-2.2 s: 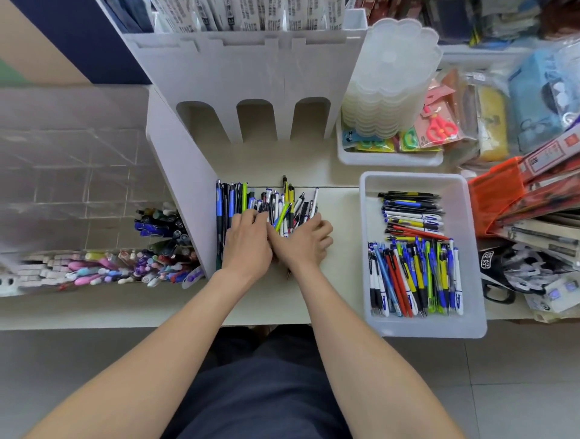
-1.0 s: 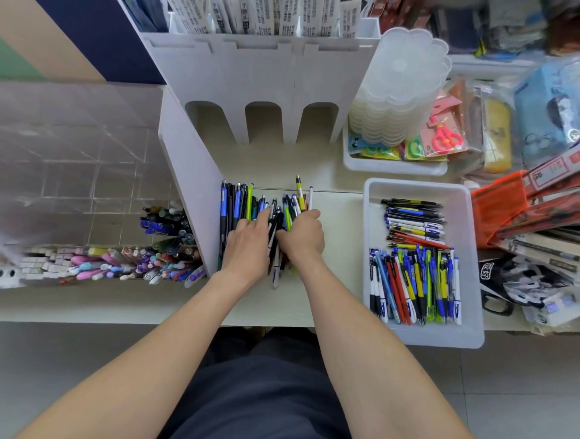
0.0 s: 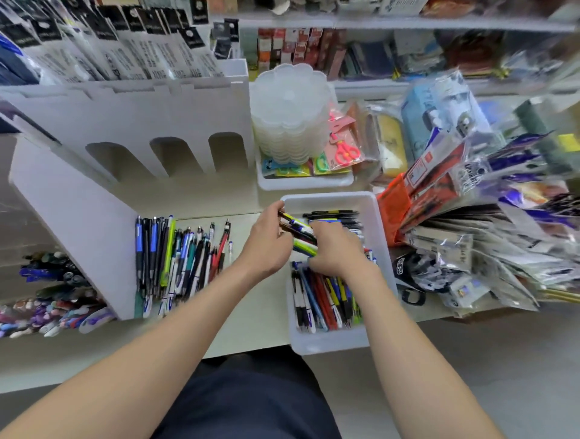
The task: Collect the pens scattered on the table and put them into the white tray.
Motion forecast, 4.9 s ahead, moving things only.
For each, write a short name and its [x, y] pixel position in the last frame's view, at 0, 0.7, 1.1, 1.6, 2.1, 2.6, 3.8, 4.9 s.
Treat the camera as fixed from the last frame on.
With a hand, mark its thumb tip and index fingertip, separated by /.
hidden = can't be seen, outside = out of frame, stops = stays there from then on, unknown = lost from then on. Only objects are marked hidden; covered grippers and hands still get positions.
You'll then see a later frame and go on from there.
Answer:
bunch of yellow, white and black pens: [301, 234] [316, 223] [324, 226] [326, 227] [327, 226] [335, 224] stops
bunch of blue, black and lime pens: [154, 249] [154, 249] [154, 249] [154, 249] [154, 249] [153, 240] [213, 248] [255, 213]
left hand: [281, 234]/[282, 206] [307, 239]/[304, 218] [314, 246]/[311, 206] [312, 240]/[322, 226] [298, 236]/[312, 224] [197, 269]/[185, 245] [182, 278]/[180, 245] [225, 250]/[243, 247]
right hand: [312, 261]/[318, 244] [323, 234]/[314, 217] [337, 239]/[333, 198] [350, 233]/[343, 225] [344, 247]/[333, 242] [237, 272]/[239, 278] [196, 258]/[230, 244] [246, 230]/[251, 204]

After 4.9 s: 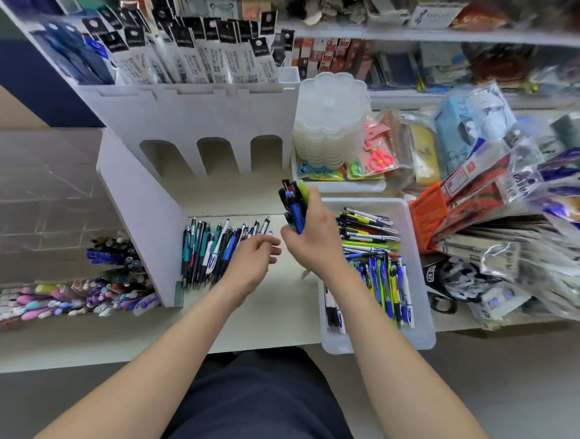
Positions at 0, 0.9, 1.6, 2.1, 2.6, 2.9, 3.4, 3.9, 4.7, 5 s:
bunch of blue, black and lime pens: [297, 213] [351, 231] [364, 233] [361, 231] [363, 233] [363, 233] [365, 229] [370, 231] [371, 236] [375, 238]
left hand: [265, 247]/[280, 245] [313, 242]/[320, 230] [348, 249]/[349, 232] [338, 243]/[341, 233] [339, 235]/[345, 227] [340, 240]/[333, 217] [351, 233]/[352, 210] [320, 259]/[322, 230] [352, 261]/[343, 243] [351, 260]/[347, 246]
right hand: [289, 228]/[297, 204] [366, 246]/[362, 211] [378, 244]/[382, 218] [372, 247]/[371, 235] [382, 248]/[380, 212] [388, 250]/[376, 209] [382, 249]/[377, 212] [345, 251]/[340, 249] [386, 261]/[382, 236] [375, 267]/[375, 254]

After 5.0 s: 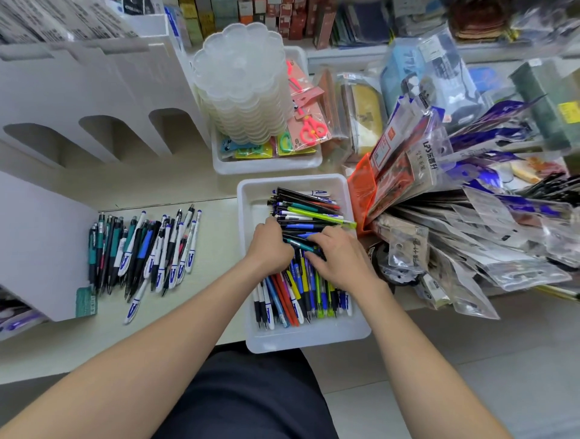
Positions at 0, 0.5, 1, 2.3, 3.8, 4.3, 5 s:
bunch of teal and black pens: [105, 249] [105, 249] [105, 249] [104, 236] [204, 234] [286, 242] [288, 218]
left hand: [281, 247]/[280, 232] [283, 243]/[283, 219] [275, 237]/[287, 215] [129, 257]/[102, 243] [203, 259]/[206, 235] [272, 266]/[281, 240] [269, 242]/[264, 212]
right hand: [308, 254]/[310, 238] [315, 240]/[320, 217] [336, 231]/[318, 207] [161, 257]/[198, 245] [184, 217]/[185, 227] [265, 230]/[261, 230] [316, 218]/[297, 197]

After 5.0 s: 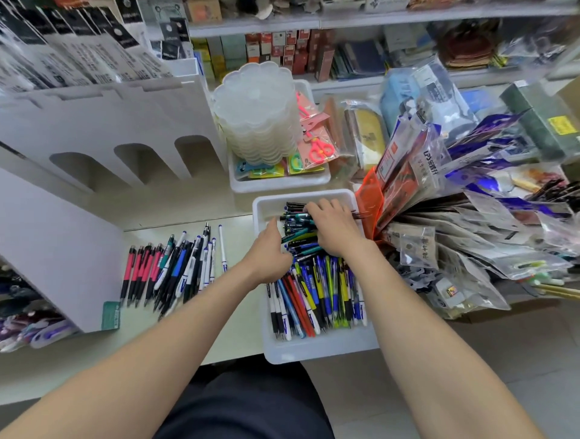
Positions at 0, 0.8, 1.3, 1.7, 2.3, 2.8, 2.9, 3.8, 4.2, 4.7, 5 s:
bunch of teal and black pens: [301, 231] [308, 229] [311, 230] [317, 229] stops
bunch of white, black and blue pens: [188, 268] [188, 268] [188, 268] [188, 268] [188, 268] [188, 268] [192, 264] [186, 251] [195, 254] [195, 264] [228, 261]
left hand: [284, 253]/[279, 225] [294, 246]/[304, 221] [287, 245]/[296, 216] [243, 252]/[258, 244] [161, 305]/[142, 303] [177, 322]/[161, 307] [177, 316]/[163, 305] [143, 289]/[152, 262] [147, 280]/[156, 260] [151, 256]/[160, 248] [191, 224]/[220, 230]
right hand: [327, 231]/[309, 212] [318, 236]/[308, 209] [323, 248]/[312, 236] [294, 253]/[288, 242] [192, 304]/[225, 263] [197, 305]/[219, 276] [194, 294]/[220, 273] [168, 273]/[209, 252] [199, 279]/[210, 259] [184, 282]/[196, 276] [227, 284]/[233, 270]

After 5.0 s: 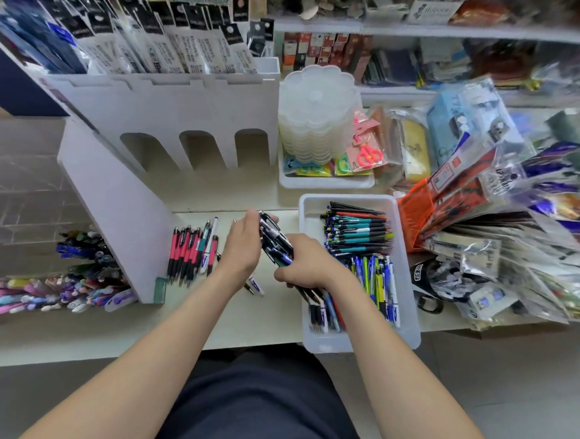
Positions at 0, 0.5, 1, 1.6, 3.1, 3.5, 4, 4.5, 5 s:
bunch of white, black and blue pens: [283, 252] [372, 269] [375, 276] [381, 285] [377, 290] [381, 291] [381, 291] [378, 287] [378, 287]
left hand: [253, 213]/[277, 222] [335, 255]/[342, 232] [350, 270]/[363, 239] [373, 279]/[377, 262] [376, 307]/[373, 277] [382, 310]/[376, 255] [380, 312]/[379, 254] [341, 273]/[350, 262] [228, 272]/[215, 252]
right hand: [280, 273]/[286, 260] [360, 276]/[375, 273] [358, 287]/[392, 279] [382, 296]/[391, 273] [400, 286]/[397, 291] [399, 276]/[403, 282] [402, 286]/[403, 300] [371, 281]/[365, 273] [263, 278]/[268, 273]

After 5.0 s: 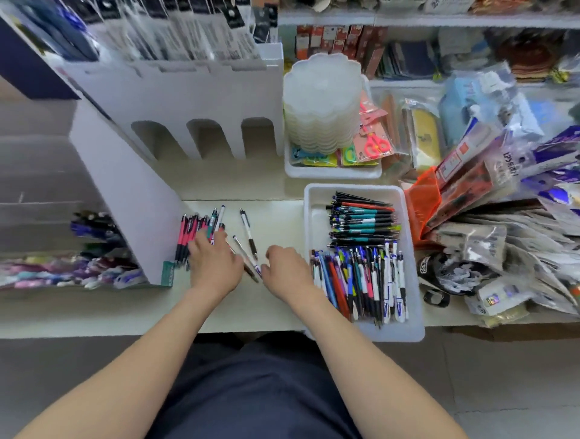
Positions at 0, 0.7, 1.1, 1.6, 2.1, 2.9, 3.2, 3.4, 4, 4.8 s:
bunch of pink and black pens: [196, 235] [220, 239] [229, 240] [226, 232] [241, 250] [343, 264] [353, 269] [358, 269] [352, 269] [333, 281]
left hand: [233, 259]/[221, 239] [211, 256]/[195, 237] [208, 252]/[215, 241] [204, 242]/[211, 233] [212, 242]/[221, 237] [319, 248]/[328, 235] [335, 264]/[333, 255] [342, 280]/[334, 256] [341, 280]/[340, 242] [328, 214]/[335, 183]
right hand: [266, 265]/[271, 261] [245, 241]/[256, 237] [215, 237]/[253, 232] [239, 246]/[244, 240] [243, 268]/[252, 254] [322, 268]/[354, 269] [359, 268]/[368, 269] [374, 254]/[373, 252] [364, 252]/[369, 249] [340, 217]/[343, 190]

